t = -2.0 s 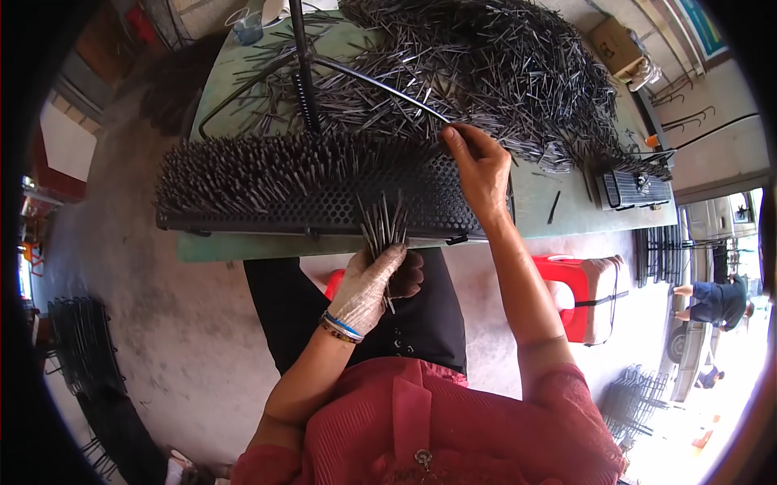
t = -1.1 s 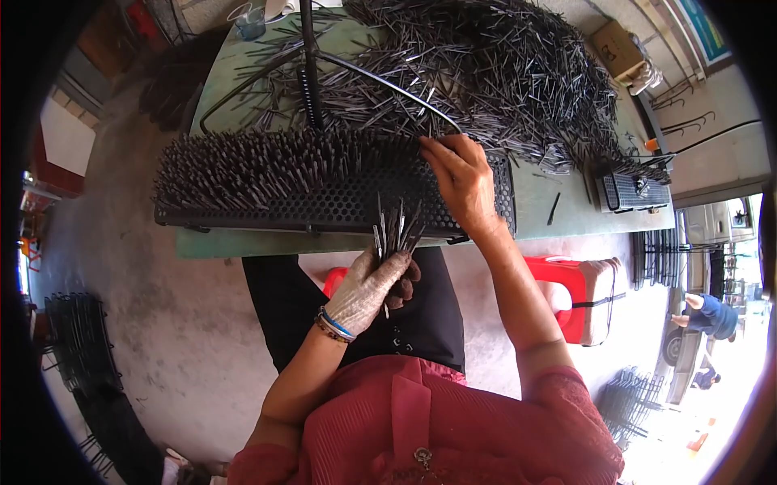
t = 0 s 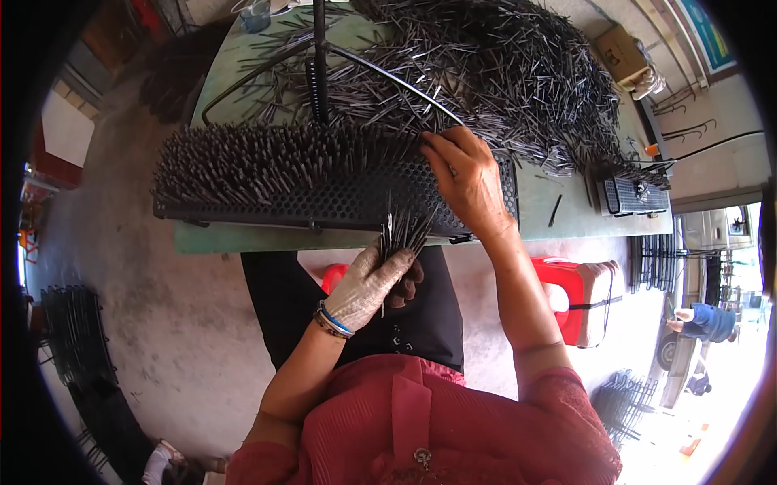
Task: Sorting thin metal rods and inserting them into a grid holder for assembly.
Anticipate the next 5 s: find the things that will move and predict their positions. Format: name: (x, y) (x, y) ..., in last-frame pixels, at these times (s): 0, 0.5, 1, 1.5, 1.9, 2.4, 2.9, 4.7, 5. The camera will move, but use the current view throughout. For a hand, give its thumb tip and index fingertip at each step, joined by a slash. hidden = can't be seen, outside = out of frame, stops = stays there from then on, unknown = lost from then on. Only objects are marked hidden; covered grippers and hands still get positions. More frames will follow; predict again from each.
bundle of thin metal rods: (401, 239) (411, 239) (397, 240) (393, 236) (385, 235) stops
left hand: (408, 252)/(410, 260) (418, 263)/(417, 261) (409, 252)/(417, 255) (404, 249)/(412, 249) (399, 245)/(405, 242) (396, 245)/(407, 245) stops
right hand: (430, 152)/(430, 136) (411, 195)/(408, 197) (410, 137)/(412, 114) (395, 148)/(391, 129) (404, 179)/(412, 173) (422, 140)/(427, 115) (402, 150)/(399, 132) (426, 144)/(426, 132) (422, 152)/(424, 138)

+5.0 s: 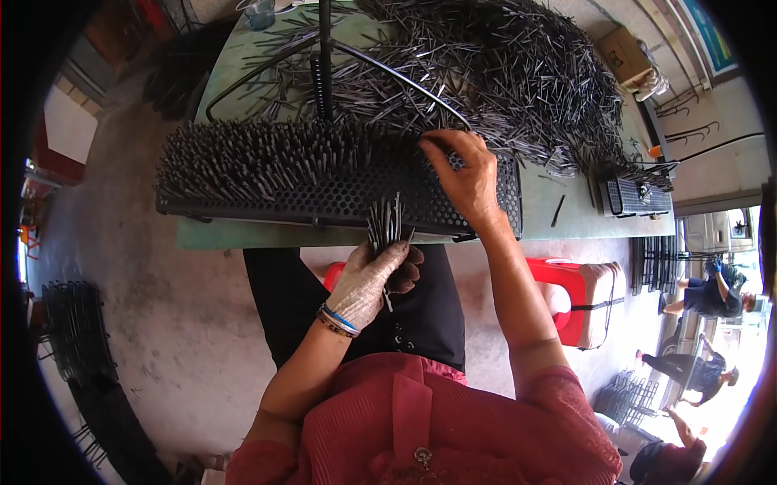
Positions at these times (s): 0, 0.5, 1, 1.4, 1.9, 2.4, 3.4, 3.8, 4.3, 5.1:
bundle of thin metal rods: (386, 232) (388, 233) (387, 234) (384, 230) (380, 228) (379, 233) (364, 231) (373, 225) stops
left hand: (401, 245)/(407, 248) (405, 248)/(410, 249) (404, 250)/(408, 250) (398, 243)/(404, 246) (394, 239)/(401, 239) (391, 242)/(397, 242) (377, 239)/(384, 240) (392, 239)/(389, 244) (385, 237)/(392, 239) (385, 240)/(396, 242)
right hand: (425, 150)/(427, 136) (431, 154)/(430, 141) (424, 142)/(425, 127) (419, 156)/(422, 143) (398, 207)/(406, 203) (410, 135)/(415, 124) (403, 140)/(409, 124) (397, 183)/(403, 172) (424, 135)/(430, 126) (399, 144)/(405, 127)

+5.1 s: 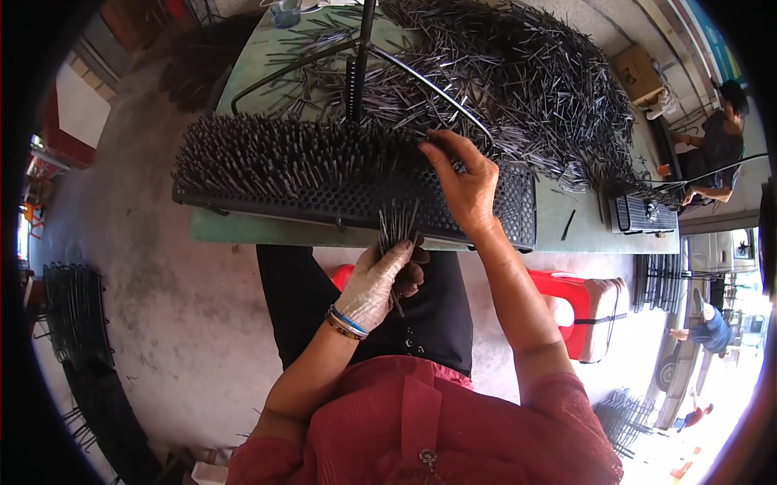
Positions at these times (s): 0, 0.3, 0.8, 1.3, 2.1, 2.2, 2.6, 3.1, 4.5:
left hand: (406, 244)/(416, 247) (405, 244)/(417, 246) (406, 246)/(413, 247) (413, 249)/(420, 252) (413, 242)/(420, 247) (414, 243)/(419, 247) (413, 246)/(420, 247) (409, 243)/(416, 244) (426, 242)/(432, 251)
right hand: (426, 151)/(432, 135) (426, 152)/(434, 136) (415, 161)/(417, 141) (409, 164)/(405, 148) (447, 184)/(444, 183) (467, 165)/(465, 159) (463, 154)/(469, 144) (463, 165)/(468, 156) (456, 151)/(467, 144)

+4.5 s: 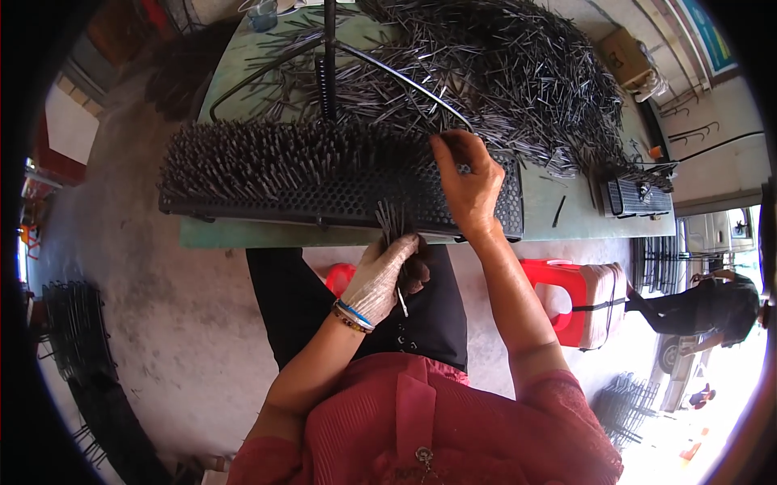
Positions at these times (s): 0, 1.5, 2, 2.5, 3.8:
left hand: (410, 236)/(418, 245) (396, 243)/(406, 242) stops
right hand: (435, 142)/(446, 135) (413, 157)/(415, 143) (413, 151)/(414, 141) (416, 147)/(420, 136) (434, 147)/(440, 144)

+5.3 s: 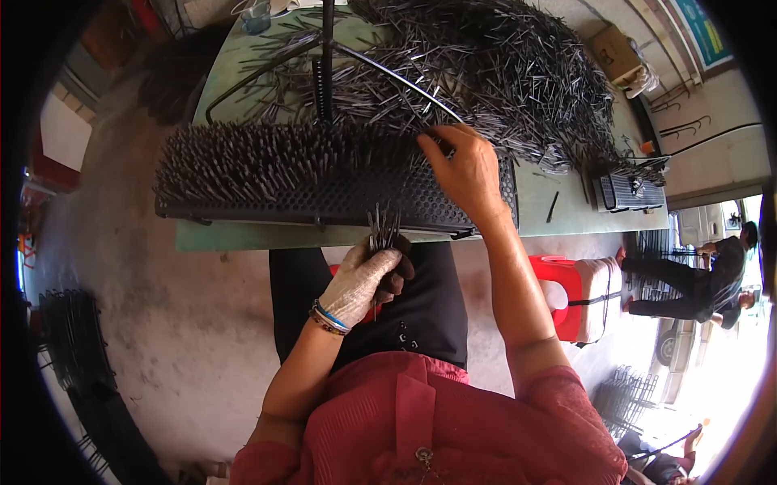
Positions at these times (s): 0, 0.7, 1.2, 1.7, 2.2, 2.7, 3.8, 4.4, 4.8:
bundle of thin metal rods: (384, 235) (381, 229) (383, 232) (382, 228) (378, 228) (367, 226) (377, 227) (370, 231) (372, 231)
left hand: (395, 250)/(401, 251) (392, 247)/(400, 249) (393, 248)/(400, 249) (393, 239)/(398, 242) (391, 237)/(397, 237) (381, 231)/(394, 233) (386, 235)/(398, 236) (386, 239)/(397, 243) (388, 240)/(400, 243)
right hand: (427, 138)/(436, 133) (420, 153)/(424, 140) (421, 139)/(427, 128) (430, 133)/(438, 134) (414, 173)/(422, 165) (415, 172)/(417, 158) (382, 202)/(385, 200) (410, 134)/(415, 125) (412, 139)/(412, 126)

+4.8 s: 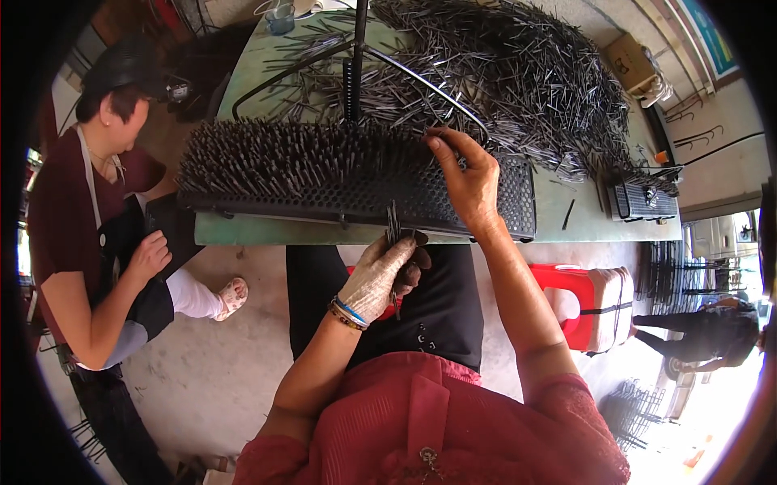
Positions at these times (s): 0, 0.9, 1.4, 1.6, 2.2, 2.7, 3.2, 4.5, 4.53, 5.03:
right hand: (435, 142)/(435, 130) (439, 160)/(432, 148) (449, 157)/(441, 147) (443, 154)/(436, 144) (441, 157)/(437, 143) (436, 156)/(438, 135) (427, 159)/(433, 141) (420, 142)/(423, 128) (415, 142)/(419, 127) (394, 149)/(398, 130)

